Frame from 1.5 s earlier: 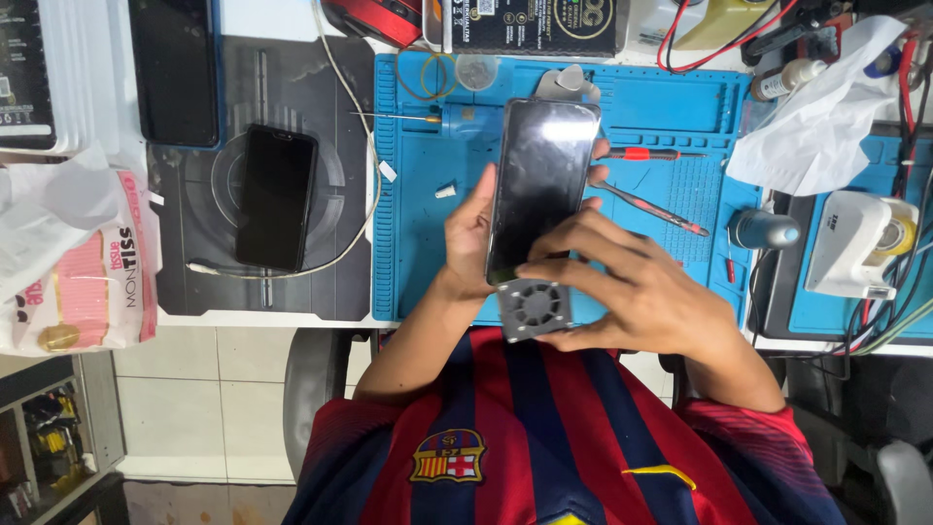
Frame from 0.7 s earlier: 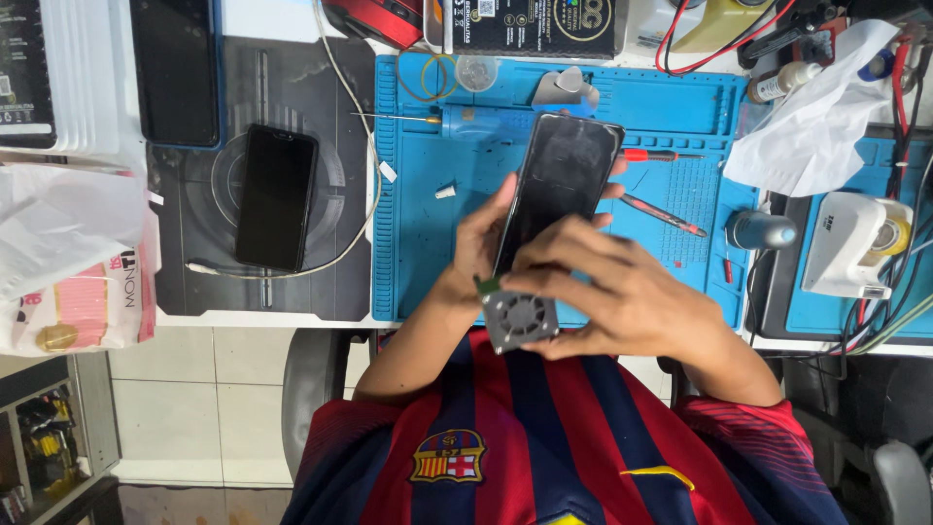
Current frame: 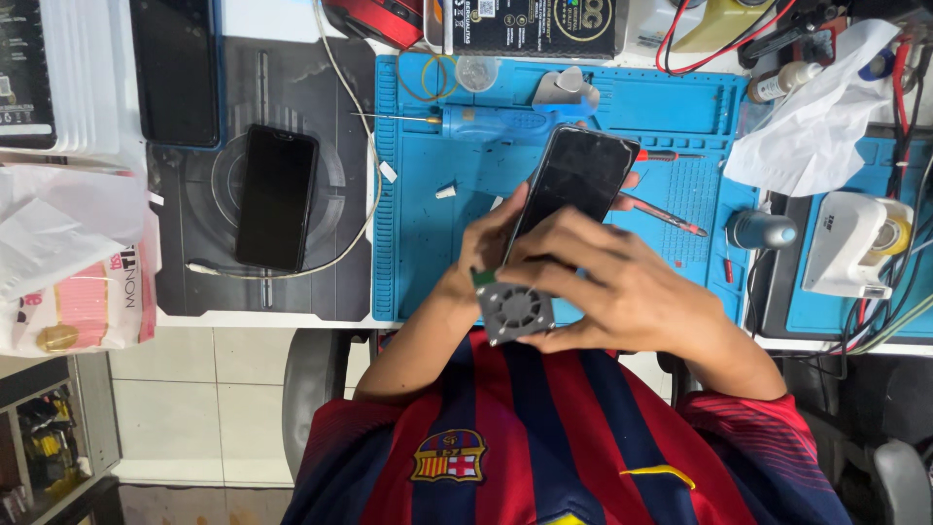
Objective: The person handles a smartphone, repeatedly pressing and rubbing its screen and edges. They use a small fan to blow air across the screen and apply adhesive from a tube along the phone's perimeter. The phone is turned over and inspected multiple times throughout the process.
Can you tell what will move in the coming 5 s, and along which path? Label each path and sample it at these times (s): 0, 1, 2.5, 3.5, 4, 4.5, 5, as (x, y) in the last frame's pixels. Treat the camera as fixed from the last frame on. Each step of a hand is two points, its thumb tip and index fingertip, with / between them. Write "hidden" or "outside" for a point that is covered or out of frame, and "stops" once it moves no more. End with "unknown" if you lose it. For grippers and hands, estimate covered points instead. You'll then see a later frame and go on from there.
smartphone with light blue frame: (566, 207) (553, 196) (532, 192) (548, 203) (564, 231) (560, 207) (561, 230)
small gray and green fan: (513, 306) (539, 288) (572, 288) (554, 308) (653, 190) (577, 298) (591, 217)
left hand: (518, 191)/(575, 183) (508, 176)/(575, 150) (483, 158)/(567, 134) (500, 172)/(580, 151) (535, 202)/(591, 191) (515, 175)/(592, 164) (535, 206)/(596, 192)
right hand: (529, 337)/(512, 264) (550, 322)/(549, 244) (570, 322)/(582, 249) (570, 341)/(562, 268) (615, 229)/(683, 153) (584, 338)/(582, 261) (581, 258)/(615, 185)

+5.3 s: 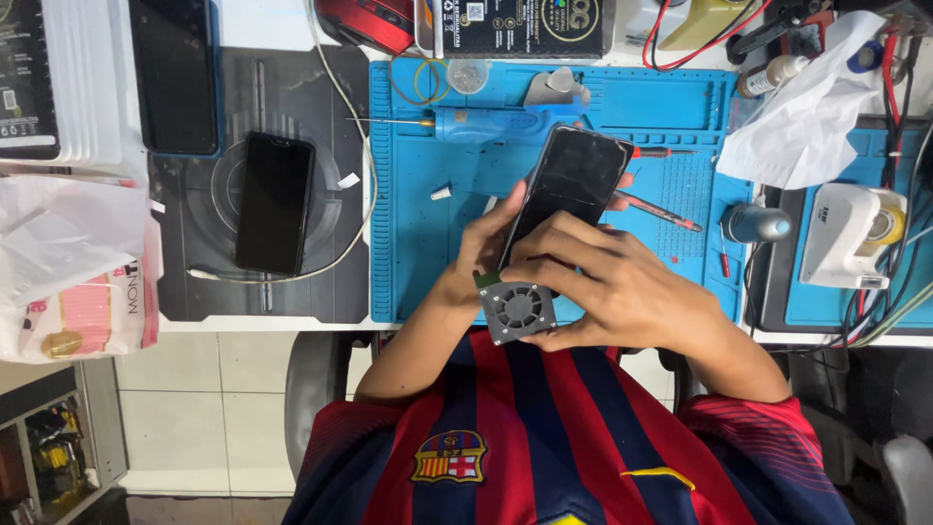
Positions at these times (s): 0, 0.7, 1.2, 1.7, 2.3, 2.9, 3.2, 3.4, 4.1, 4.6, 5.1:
smartphone with light blue frame: (563, 207) (535, 195) (556, 222) (555, 200) (554, 221) (562, 205) (551, 218) (562, 205) (543, 223) (478, 193) (476, 202)
small gray and green fan: (516, 306) (590, 240) (583, 183) (524, 289) (634, 168) (523, 266) (565, 209) (521, 297) (589, 319) (624, 272) (650, 309)
left hand: (514, 189)/(582, 182) (485, 166)/(561, 157) (521, 195)/(573, 190) (503, 181)/(579, 166) (518, 191)/(579, 189) (511, 189)/(573, 186) (514, 200)/(568, 194) (512, 190)/(564, 178) (488, 207)/(567, 185) (421, 194)/(467, 124) (412, 232)/(455, 132)
right hand: (536, 338)/(513, 267) (584, 276)/(601, 206) (557, 221)/(603, 144) (538, 321)/(530, 250) (598, 203)/(663, 130) (534, 302)/(529, 231) (551, 251)/(575, 175) (537, 329)/(523, 250) (609, 355)/(627, 244) (615, 345)/(650, 246) (638, 370)/(677, 275)

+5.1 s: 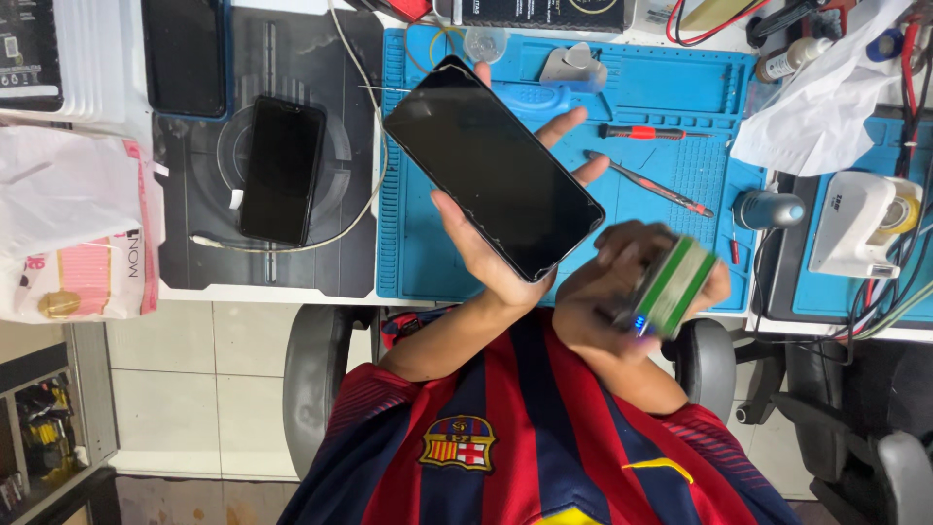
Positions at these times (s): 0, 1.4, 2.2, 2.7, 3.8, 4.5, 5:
smartphone with light blue frame: (494, 169) (560, 165) (570, 151) (551, 147) (541, 134) (549, 135) (551, 138)
small gray and green fan: (669, 289) (745, 356) (769, 367) (750, 340) (751, 268) (723, 322) (714, 322)
left hand: (427, 197)/(474, 95) (627, 271)/(573, 124) (647, 275)/(602, 144) (642, 264)/(578, 135) (611, 250)/(581, 109) (622, 252)/(555, 106) (624, 258)/(558, 129)
right hand: (654, 350)/(698, 255) (729, 436)/(774, 296) (765, 453)/(834, 312) (760, 424)/(796, 281) (749, 358)/(810, 227) (660, 345)/(797, 282) (661, 297)/(776, 287)

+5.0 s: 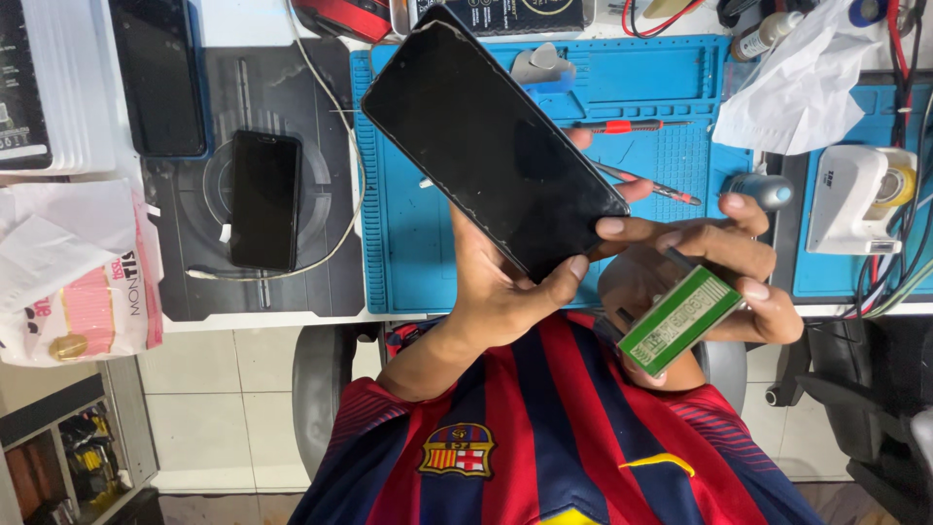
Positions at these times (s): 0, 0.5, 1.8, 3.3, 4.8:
smartphone with light blue frame: (493, 146) (502, 132) (577, 211) (607, 217) (587, 240)
small gray and green fan: (676, 316) (679, 341) (762, 233) (757, 275) (802, 343)
left hand: (581, 258)/(498, 137) (568, 230)/(551, 149) (554, 290)/(556, 178) (593, 301)/(575, 186) (561, 272)/(558, 207)
right hand: (622, 295)/(736, 276) (614, 327)/(687, 287) (761, 335)/(844, 168) (784, 332)/(790, 190) (763, 353)/(897, 254)

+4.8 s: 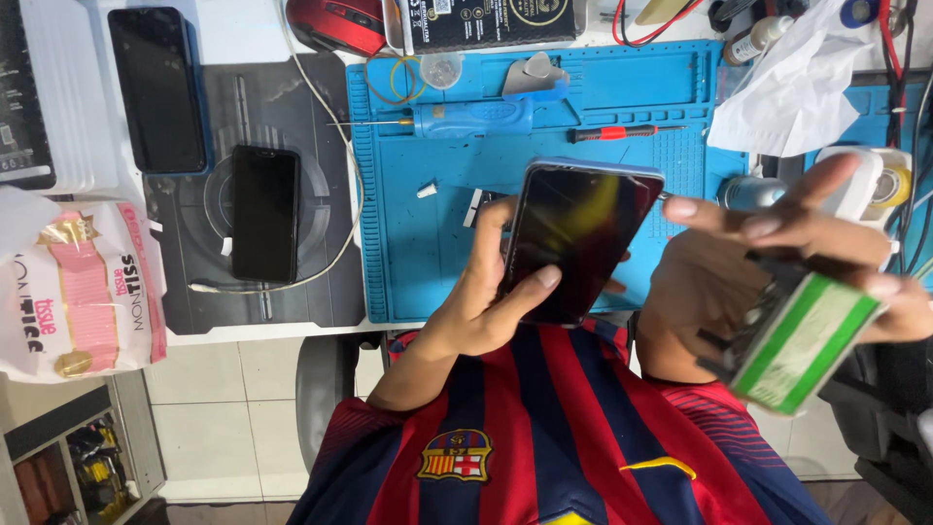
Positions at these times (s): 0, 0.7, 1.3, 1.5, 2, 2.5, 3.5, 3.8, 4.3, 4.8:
smartphone with light blue frame: (580, 241) (551, 247) (560, 252) (560, 251) (552, 253) (557, 251) (554, 242) (534, 224) (474, 195) (393, 189)
small gray and green fan: (795, 338) (630, 339) (659, 345) (671, 346) (655, 343) (662, 336) (708, 247) (724, 191) (615, 160) (602, 175)
left hand: (555, 273)/(550, 208) (547, 225)/(533, 208) (539, 239)/(531, 231) (536, 239)/(531, 229) (557, 239)/(533, 241) (496, 229)/(533, 227) (489, 198)/(565, 141) (464, 174)/(546, 133) (420, 170)/(475, 131) (340, 180)/(402, 128)
right hand: (757, 350)/(884, 247) (633, 401)/(693, 282) (647, 325)/(712, 280) (692, 298)/(713, 284) (651, 388)/(705, 289) (684, 385)/(713, 283) (692, 332)/(755, 209) (684, 239)/(762, 152) (606, 194)/(620, 130) (572, 202)/(606, 146)

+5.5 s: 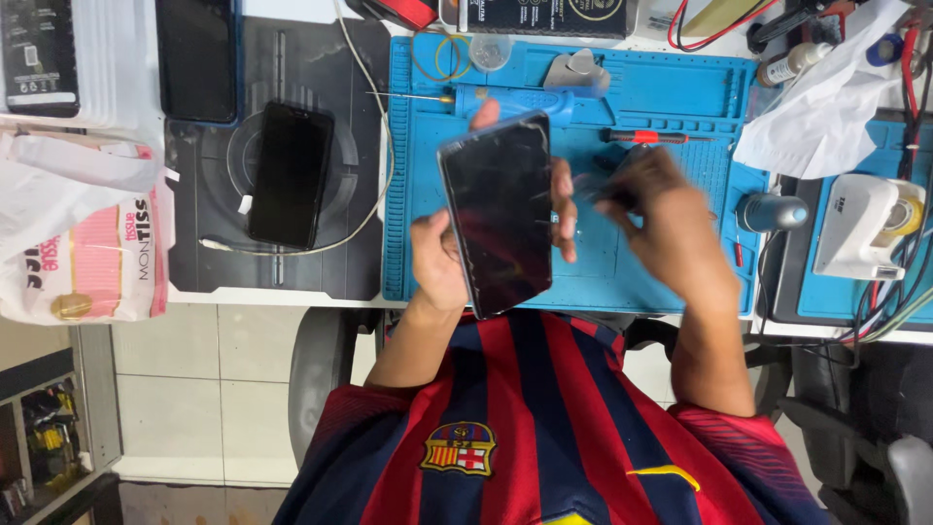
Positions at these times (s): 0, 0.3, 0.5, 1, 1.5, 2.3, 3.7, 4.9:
smartphone with light blue frame: (499, 216) (566, 225) (603, 210) (611, 188) (608, 178) (602, 176) (584, 158) (583, 154)
black adhesive tube: (705, 229) (780, 251) (751, 292) (710, 303) (706, 293) (697, 283) (668, 264) (667, 262)
left hand: (435, 208)/(488, 111) (496, 253)/(567, 159) (545, 273)/(607, 176) (554, 260)/(614, 168) (550, 250)/(614, 159) (547, 249)/(608, 159) (541, 225)/(587, 136) (539, 219)/(589, 130)
right hand: (605, 204)/(620, 179) (715, 233)/(729, 202) (690, 296)/(697, 242) (663, 270)/(691, 237) (667, 255)/(684, 231) (663, 251)/(685, 223) (615, 228)/(634, 204) (605, 231)/(625, 199)

